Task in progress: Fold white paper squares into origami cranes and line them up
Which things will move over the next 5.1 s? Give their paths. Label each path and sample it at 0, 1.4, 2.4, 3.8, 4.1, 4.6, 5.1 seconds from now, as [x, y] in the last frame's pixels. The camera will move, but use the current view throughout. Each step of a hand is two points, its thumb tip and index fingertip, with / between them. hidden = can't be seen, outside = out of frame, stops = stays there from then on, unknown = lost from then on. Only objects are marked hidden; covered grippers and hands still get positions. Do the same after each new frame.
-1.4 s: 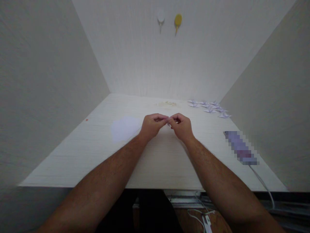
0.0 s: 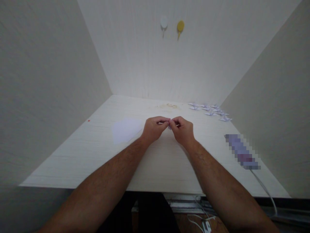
left hand: [170, 122]/[171, 121] [170, 123]/[170, 121] [169, 123]/[172, 120] [163, 121]/[167, 119] [161, 121]/[164, 119] [166, 130]/[168, 128] [164, 129]/[165, 130]
right hand: [171, 121]/[171, 123] [171, 121]/[171, 124] [172, 121]/[175, 121] [172, 126]/[173, 121] [171, 129]/[169, 122] stops

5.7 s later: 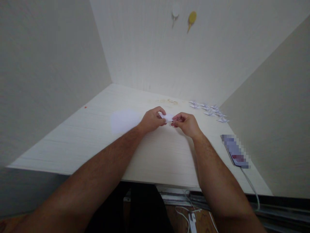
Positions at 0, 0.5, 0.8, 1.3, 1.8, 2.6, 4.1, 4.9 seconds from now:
left hand: [165, 121]/[166, 114] [167, 119]/[167, 115] [166, 118]/[166, 115] [165, 116]/[165, 112] [169, 118]/[171, 113] [169, 119]/[171, 113] [173, 116]/[170, 118] [174, 116]/[171, 119]
right hand: [171, 122]/[173, 121] [173, 119]/[176, 118] [173, 119]/[176, 115] [174, 116]/[175, 115] [174, 116]/[171, 113] [175, 118]/[173, 117] [172, 116]/[174, 118] [173, 115]/[172, 117]

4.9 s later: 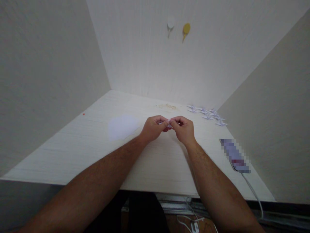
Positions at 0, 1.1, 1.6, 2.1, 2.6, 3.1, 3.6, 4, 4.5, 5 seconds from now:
left hand: [172, 122]/[169, 124] [171, 122]/[167, 121] [171, 122]/[167, 123] [170, 122]/[167, 124] [170, 121]/[167, 125] [172, 123]/[168, 126] [168, 121]/[164, 124] [171, 126]/[170, 128] [171, 128]/[168, 130] [168, 117]/[168, 122]
right hand: [171, 121]/[170, 122] [168, 121]/[173, 125] [168, 121]/[173, 125] [171, 120]/[174, 123] [172, 119]/[174, 119] [173, 118]/[174, 124] [178, 116]/[176, 119] [173, 119]/[175, 124] stops

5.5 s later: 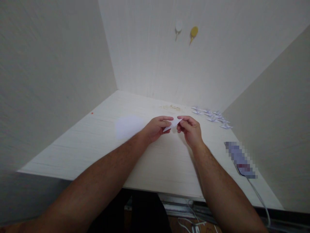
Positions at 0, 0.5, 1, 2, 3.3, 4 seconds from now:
left hand: [172, 124]/[173, 119] [170, 121]/[169, 119] [172, 121]/[171, 119] [172, 124]/[174, 122] [173, 122]/[170, 124] [171, 125]/[169, 127]
right hand: [180, 121]/[179, 118] [175, 124]/[174, 124] [175, 125]/[175, 124] [175, 124]/[176, 123] [175, 126]/[177, 124] [174, 126]/[175, 129]

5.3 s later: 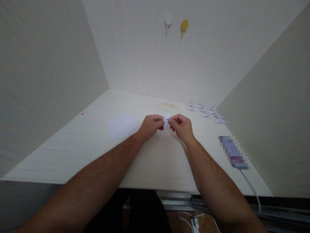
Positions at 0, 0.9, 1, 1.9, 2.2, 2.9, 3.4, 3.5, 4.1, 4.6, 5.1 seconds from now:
left hand: [166, 123]/[166, 123] [168, 118]/[163, 121] [168, 118]/[163, 121] [166, 118]/[163, 121] [165, 117]/[161, 117] [163, 119]/[162, 121] [163, 121]/[163, 123] [163, 120]/[163, 122] [168, 121]/[164, 120] [166, 120]/[165, 114] [165, 121]/[164, 114]
right hand: [169, 120]/[170, 121] [167, 123]/[167, 121] [166, 124]/[167, 121] [167, 124]/[168, 118] [168, 124]/[166, 118] [167, 124]/[165, 119] [170, 124]/[166, 123] [171, 124]/[166, 124] [169, 124]/[164, 124] [166, 126]/[165, 124] [166, 127]/[166, 123]

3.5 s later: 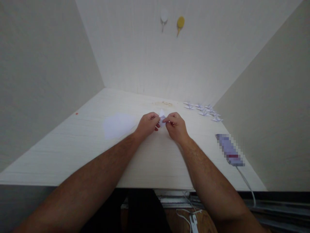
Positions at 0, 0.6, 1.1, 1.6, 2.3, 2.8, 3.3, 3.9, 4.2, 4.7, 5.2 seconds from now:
left hand: [160, 119]/[160, 121] [165, 120]/[161, 119] [163, 119]/[162, 113] [162, 120]/[161, 113] [162, 117]/[159, 111] [163, 119]/[160, 112] [162, 118]/[160, 111] [164, 121]/[162, 113] [166, 124]/[163, 112] [166, 126]/[164, 112] [163, 122]/[163, 113]
right hand: [168, 123]/[163, 123] [166, 123]/[161, 123] [163, 125]/[162, 123] [163, 126]/[163, 122] [164, 122]/[167, 117] [165, 120]/[171, 118] [165, 120]/[172, 118] [167, 122]/[165, 121] [167, 121]/[166, 121] [167, 121]/[167, 121] [167, 119]/[168, 118]

